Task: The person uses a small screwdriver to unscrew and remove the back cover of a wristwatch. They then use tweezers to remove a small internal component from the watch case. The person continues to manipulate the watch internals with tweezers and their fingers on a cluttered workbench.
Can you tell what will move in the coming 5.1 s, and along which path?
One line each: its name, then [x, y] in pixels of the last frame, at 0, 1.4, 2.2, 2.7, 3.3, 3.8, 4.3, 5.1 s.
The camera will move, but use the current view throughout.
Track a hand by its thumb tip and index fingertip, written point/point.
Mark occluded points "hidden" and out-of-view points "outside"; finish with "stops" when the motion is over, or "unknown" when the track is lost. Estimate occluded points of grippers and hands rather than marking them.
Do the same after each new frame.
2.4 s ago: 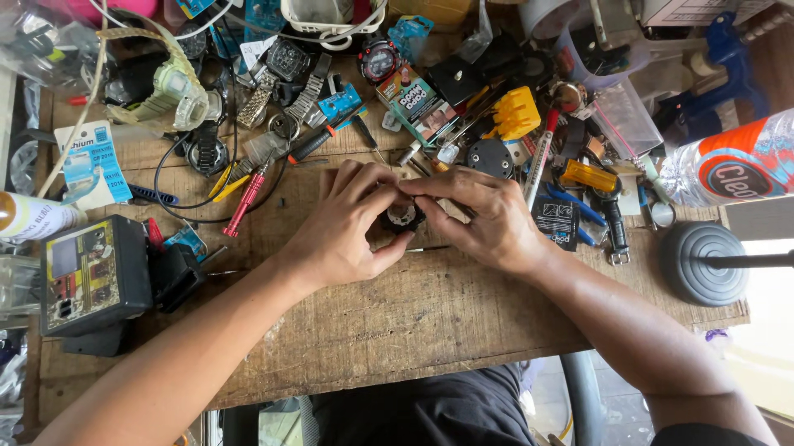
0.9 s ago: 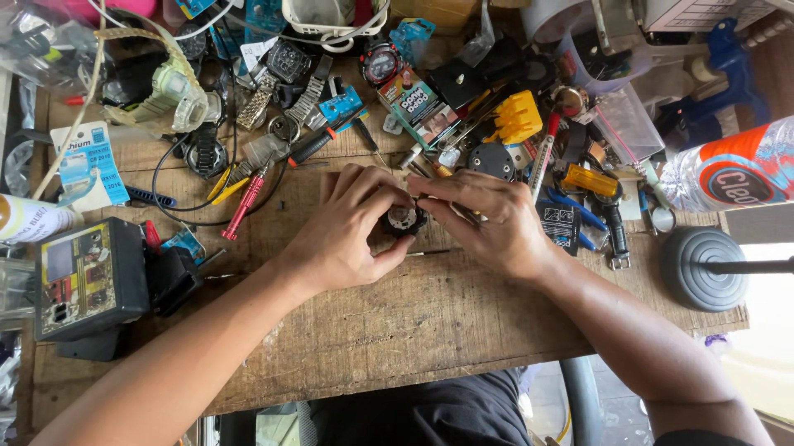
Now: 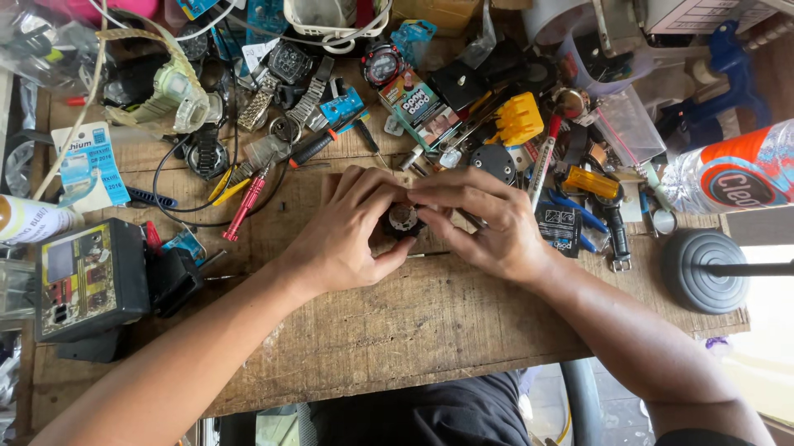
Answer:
left hand: [410, 245]/[406, 204] [410, 246]/[408, 201] [371, 232]/[414, 194] [407, 247]/[410, 204] [406, 245]/[412, 200] [400, 244]/[414, 195] stops
right hand: [423, 211]/[415, 199] [426, 207]/[414, 188] [439, 196]/[429, 175] [436, 197]/[426, 178] [432, 206]/[423, 190] [436, 194]/[430, 179] stops

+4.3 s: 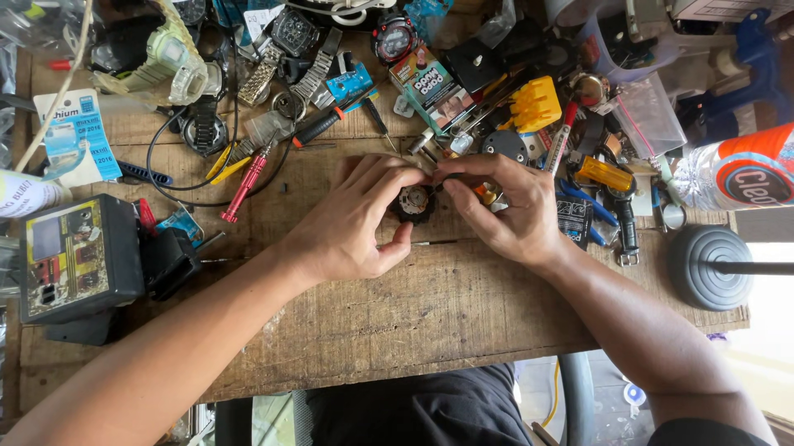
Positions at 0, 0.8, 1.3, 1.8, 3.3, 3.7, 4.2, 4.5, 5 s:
left hand: [407, 230]/[428, 182] [408, 228]/[426, 183] [407, 229]/[425, 182] [406, 230]/[426, 183] [410, 229]/[423, 186] [413, 229]/[421, 201] stops
right hand: [452, 182]/[446, 165] [451, 181]/[446, 166] [453, 177]/[451, 162] [453, 180]/[451, 164] [443, 192]/[435, 174] [433, 203]/[432, 191] [440, 193]/[432, 181] [442, 191]/[429, 181] [440, 192]/[439, 172]

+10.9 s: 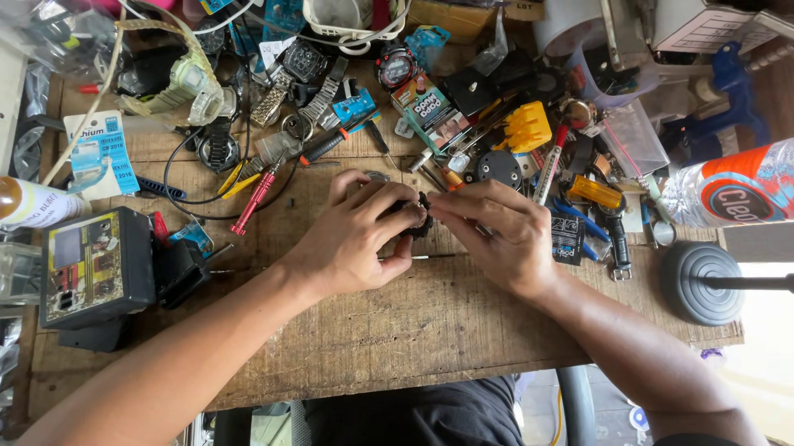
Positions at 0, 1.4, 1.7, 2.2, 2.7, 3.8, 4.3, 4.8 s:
left hand: [409, 241]/[420, 222] [412, 241]/[416, 225] [411, 240]/[415, 224] [407, 239]/[415, 223] [391, 231]/[407, 221] [389, 230]/[405, 211] [395, 235]/[410, 215] [398, 239]/[416, 221]
right hand: [436, 212]/[431, 199] [441, 207]/[432, 191] [434, 210]/[430, 196] [445, 206]/[433, 188] [492, 163]/[469, 148] unknown

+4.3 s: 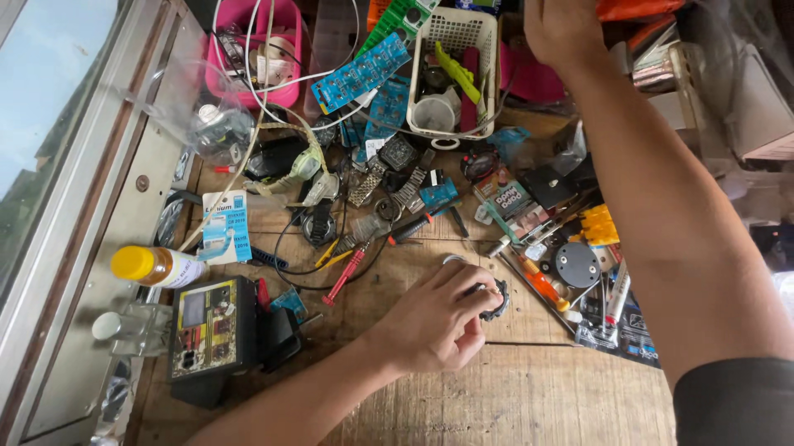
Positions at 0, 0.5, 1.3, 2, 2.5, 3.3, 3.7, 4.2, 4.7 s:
small black watch part: hidden hidden [543, 289] [538, 300] [537, 306] stops
left hand: [477, 322]/[493, 303] [479, 325]/[498, 309] [476, 316]/[497, 314] [474, 311]/[505, 311] [501, 320]/[509, 311] [504, 327]/[508, 310] stops

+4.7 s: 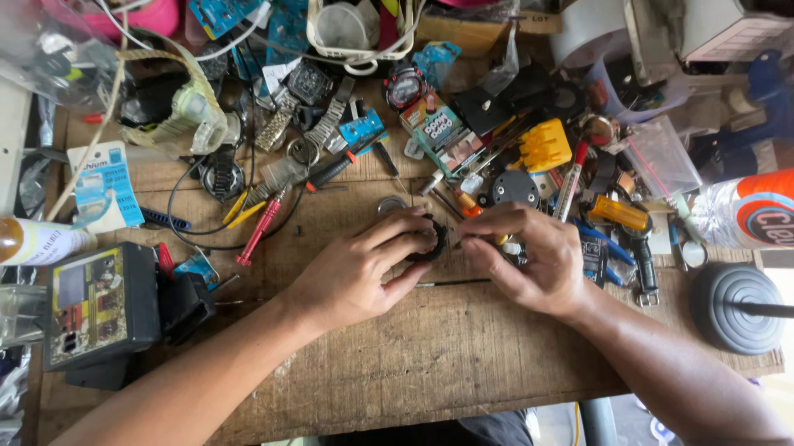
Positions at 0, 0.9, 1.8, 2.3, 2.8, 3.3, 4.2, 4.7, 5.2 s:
small black watch part: [459, 243] [456, 225] [448, 230] [446, 231] hidden hidden hidden hidden hidden
right hand: [469, 239]/[468, 223] [468, 225]/[473, 211] [460, 231]/[462, 218] [456, 229]/[445, 217] [449, 235]/[442, 225] stops

